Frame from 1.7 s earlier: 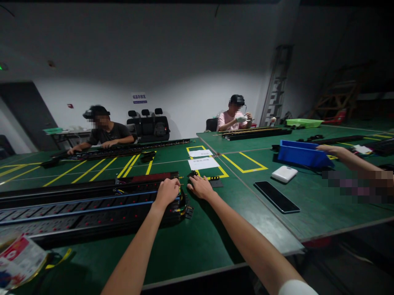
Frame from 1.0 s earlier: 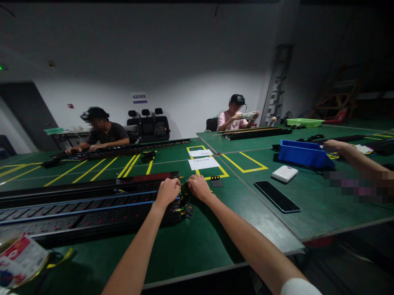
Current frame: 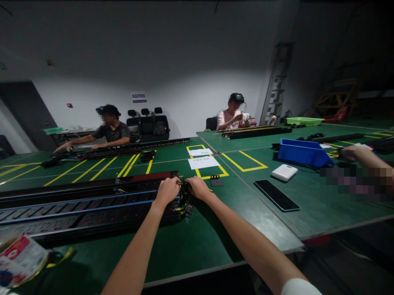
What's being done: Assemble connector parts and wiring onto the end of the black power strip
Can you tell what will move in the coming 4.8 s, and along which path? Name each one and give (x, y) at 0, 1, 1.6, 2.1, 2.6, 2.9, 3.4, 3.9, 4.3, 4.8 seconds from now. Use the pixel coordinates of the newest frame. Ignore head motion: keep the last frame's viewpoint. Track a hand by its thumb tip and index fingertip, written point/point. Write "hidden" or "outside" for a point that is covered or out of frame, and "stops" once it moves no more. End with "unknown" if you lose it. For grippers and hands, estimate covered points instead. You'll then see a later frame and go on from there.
right hand: (192, 187)/(186, 183) (188, 182)/(182, 182) (188, 185)/(179, 182) (187, 186)/(179, 182) (187, 186)/(179, 182) (187, 187)/(179, 183) (188, 187)/(179, 183) (188, 188)/(179, 183) (192, 181)/(188, 178) (204, 182)/(203, 182)

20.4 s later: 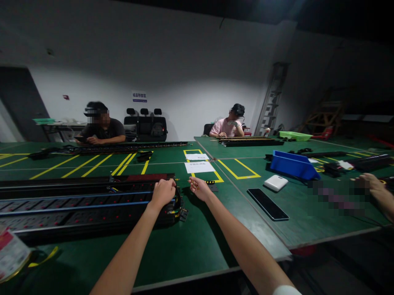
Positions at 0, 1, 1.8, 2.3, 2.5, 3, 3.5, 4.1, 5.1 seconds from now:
right hand: (190, 178)/(192, 178) (191, 180)/(192, 179) (161, 195)/(155, 197) (165, 191)/(158, 193) (166, 188)/(161, 189) (162, 191)/(159, 193) (164, 189)/(161, 191) (164, 190)/(160, 192) (179, 175)/(178, 174)

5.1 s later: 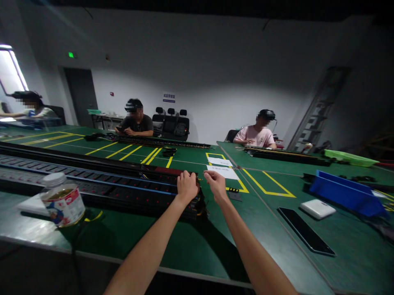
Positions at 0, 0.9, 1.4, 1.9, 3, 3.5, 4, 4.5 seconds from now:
right hand: (204, 173)/(203, 173) (204, 179)/(203, 178) (203, 179)/(202, 178) (205, 180)/(205, 181) (225, 183)/(225, 185) (217, 186)/(216, 187) (219, 186)/(216, 183) (217, 187)/(222, 177)

